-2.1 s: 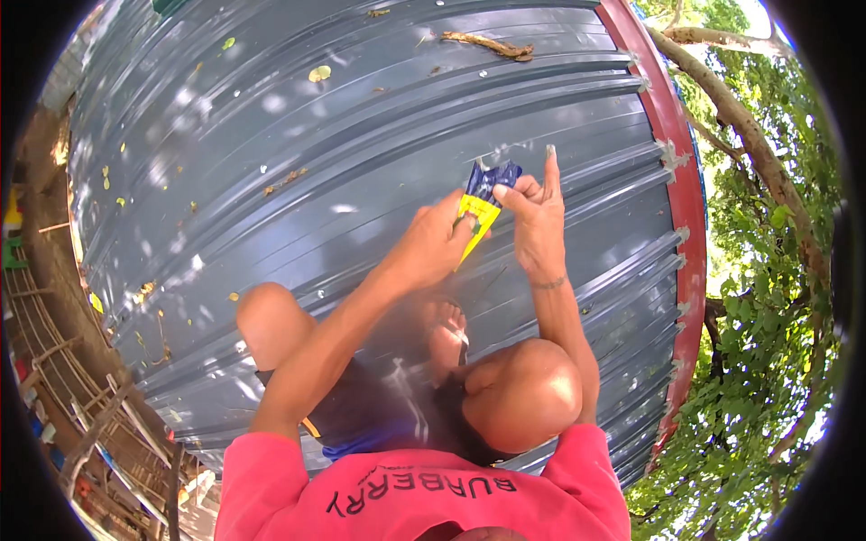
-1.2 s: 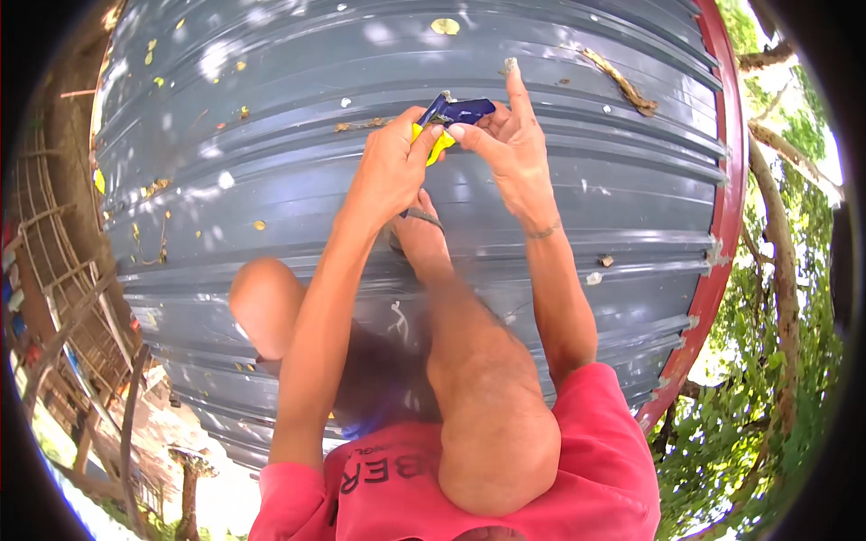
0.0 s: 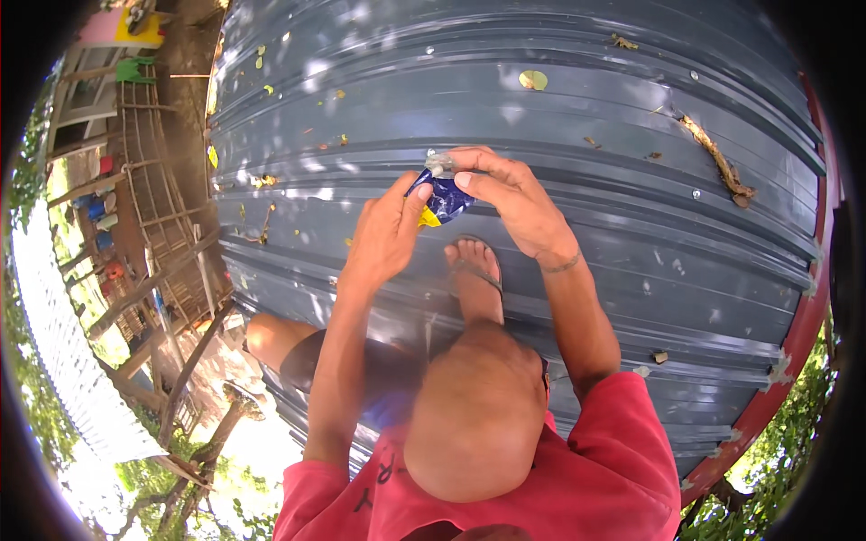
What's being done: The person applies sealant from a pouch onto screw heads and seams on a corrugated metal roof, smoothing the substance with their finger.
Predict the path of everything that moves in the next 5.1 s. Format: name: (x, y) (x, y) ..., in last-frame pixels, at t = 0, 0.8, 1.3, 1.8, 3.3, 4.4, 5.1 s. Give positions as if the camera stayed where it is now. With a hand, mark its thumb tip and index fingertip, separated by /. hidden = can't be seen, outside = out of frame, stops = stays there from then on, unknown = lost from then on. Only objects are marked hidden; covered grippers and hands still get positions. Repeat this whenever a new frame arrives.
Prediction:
blue and yellow sealant pouch: (437, 199) (376, 214) (333, 197) (341, 203) (332, 231) stops
left hand: (425, 183)/(425, 196) (370, 200)/(365, 190) (326, 198)/(316, 179) (331, 202)/(322, 182) (320, 230)/(316, 212) (317, 234)/(313, 218) (323, 235)/(320, 219)
right hand: (459, 177)/(440, 165) (688, 188)/(673, 144) (706, 208)/(705, 187) (700, 212)/(699, 187) (704, 213)/(702, 184) (694, 214)/(694, 183) (687, 227)/(699, 192)

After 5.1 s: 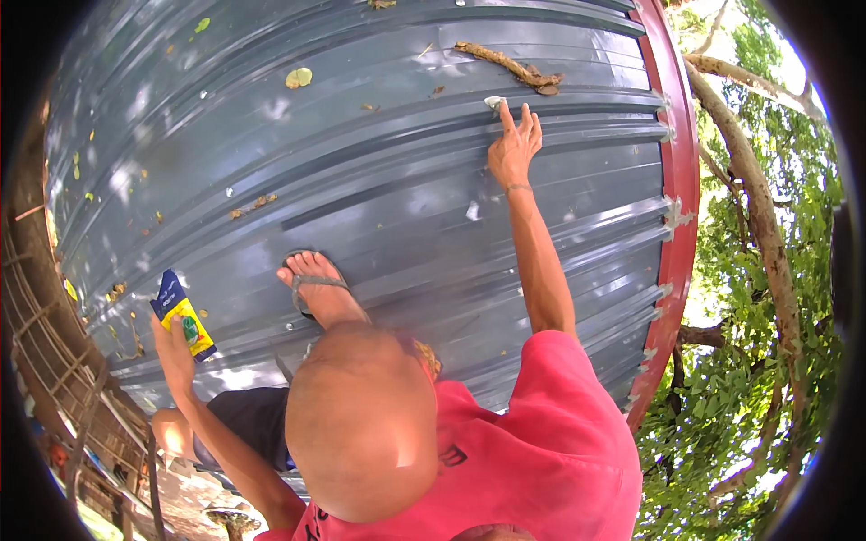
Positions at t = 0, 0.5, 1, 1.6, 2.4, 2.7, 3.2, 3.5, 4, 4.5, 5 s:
blue and yellow sealant pouch: (181, 316) (182, 320) (178, 326) (178, 328) (177, 318) (178, 315) (179, 324) (175, 322) (174, 322) (170, 331) (155, 329)
left hand: (173, 317)/(165, 303) (173, 323)/(164, 307) (168, 331)/(158, 316) (169, 333)/(159, 315) (166, 320)/(158, 305) (168, 318)/(161, 303) (169, 326)/(160, 310) (164, 324)/(155, 309) (165, 325)/(159, 310) (161, 332)/(153, 316) (144, 329)/(149, 325)
right hand: (504, 141)/(503, 104) (506, 131)/(492, 102) (500, 134)/(491, 102) (511, 121)/(500, 95) (502, 135)/(496, 103) (504, 128)/(497, 96) (514, 142)/(501, 111) (520, 139)/(501, 110) (524, 135)/(508, 106) (528, 118)/(506, 92) (563, 53)/(566, 20)

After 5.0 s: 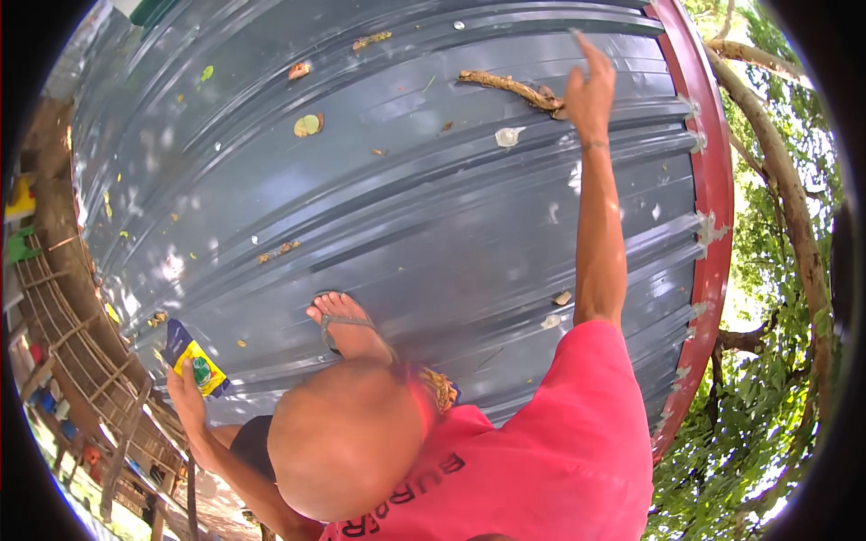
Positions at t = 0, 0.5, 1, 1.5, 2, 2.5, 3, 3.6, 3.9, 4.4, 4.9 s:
blue and yellow sealant pouch: (196, 361) (201, 363) (196, 332) (204, 365) (175, 274) (166, 195) (161, 159) (248, 79) (327, 48) (381, 82) (384, 95)
left hand: (186, 362)/(190, 357) (192, 363)/(193, 357) (186, 336)/(189, 329) (194, 368)/(200, 361) (163, 282)/(170, 270) (151, 195)/(166, 187) (158, 167)/(173, 172) (246, 81)/(250, 85) (321, 43)/(323, 59) (383, 68)/(377, 85) (385, 93)/(387, 96)
right hand: (577, 71)/(574, 33) (485, 31)/(466, 17) (462, 52)/(459, 29) (486, 39)/(475, 22) (424, 87)/(411, 59) (472, 271)/(497, 233) (453, 330)/(465, 288) (417, 143)/(437, 94) (365, 40)/(419, 24) (411, 70)/(456, 63) (404, 74)/(456, 74)

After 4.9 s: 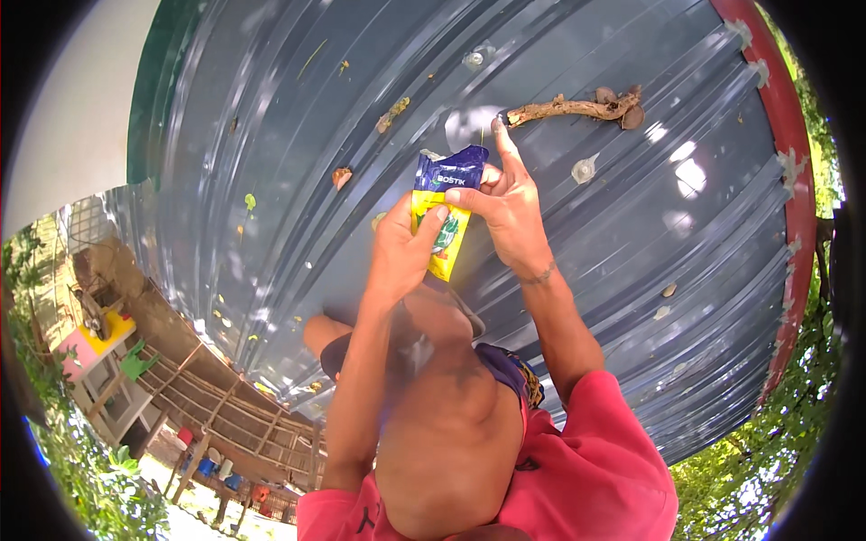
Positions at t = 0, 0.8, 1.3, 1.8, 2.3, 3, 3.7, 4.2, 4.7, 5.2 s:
blue and yellow sealant pouch: (444, 210) (426, 229) (418, 225) (412, 224) (415, 218) (455, 144) (442, 149) stops
left hand: (444, 209)/(446, 203) (415, 218)/(417, 224) (409, 209)/(409, 204) (401, 209)/(403, 205) (404, 202)/(397, 199) (442, 139)/(441, 128) (432, 143)/(434, 128) stops
right hand: (453, 190)/(500, 132) (428, 213)/(455, 145) (430, 214)/(438, 156) (439, 212)/(421, 185) (447, 202)/(428, 188) (505, 65)/(476, 48) (513, 90)/(490, 56) (512, 74)/(489, 44) (494, 73)/(469, 62) (520, 95)/(486, 60)

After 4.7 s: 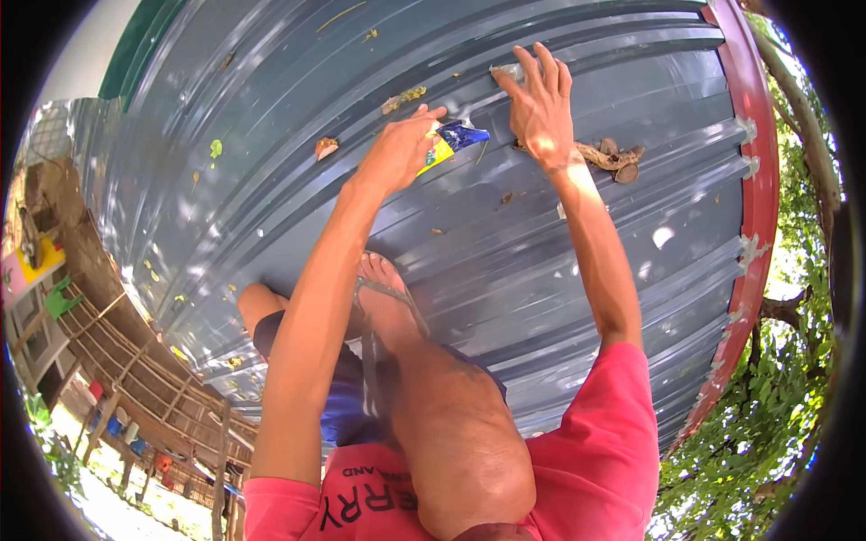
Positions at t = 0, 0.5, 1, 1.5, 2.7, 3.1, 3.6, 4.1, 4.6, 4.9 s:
right hand: (519, 92)/(499, 73) (533, 119)/(517, 77) (522, 99)/(501, 63) (520, 113)/(506, 76) (534, 107)/(513, 72) (518, 117)/(503, 80) (540, 110)/(519, 70) (538, 111)/(517, 75) (549, 75)/(532, 48) (534, 104)/(510, 68)

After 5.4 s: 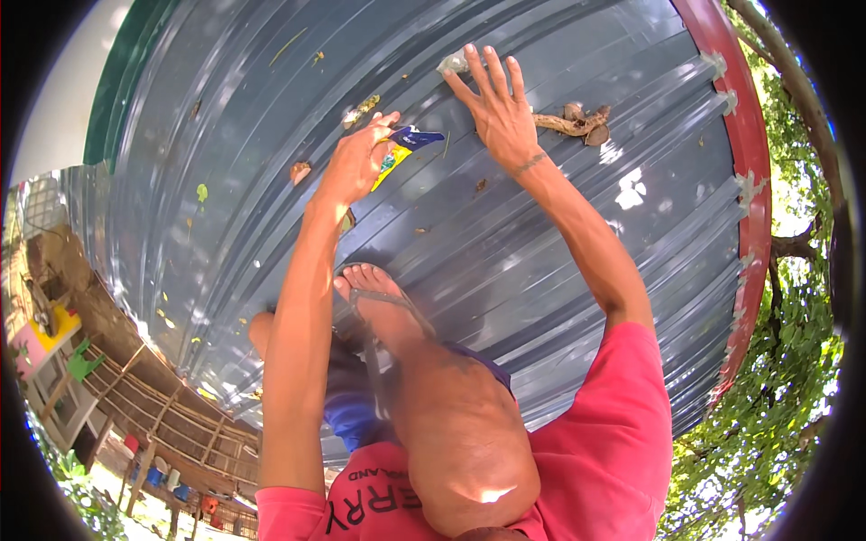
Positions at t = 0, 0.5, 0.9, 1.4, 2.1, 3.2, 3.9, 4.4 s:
blue and yellow sealant pouch: (398, 153) (390, 159) (371, 170) (394, 126) (376, 160) (366, 176) (386, 221) (385, 175)
left hand: (387, 145)/(393, 132) (378, 150)/(381, 143) (359, 167)/(369, 163) (396, 185)/(400, 182) (363, 227)/(363, 232) (372, 210)/(383, 209) (380, 269)/(383, 264) (350, 241)/(371, 240)
right hand: (481, 103)/(451, 70) (553, 52)/(529, 14) (433, 176)/(489, 124) (409, 170)/(468, 113) (366, 221)/(398, 144) (379, 187)/(425, 131) (410, 186)/(466, 126) (435, 146)/(482, 109)

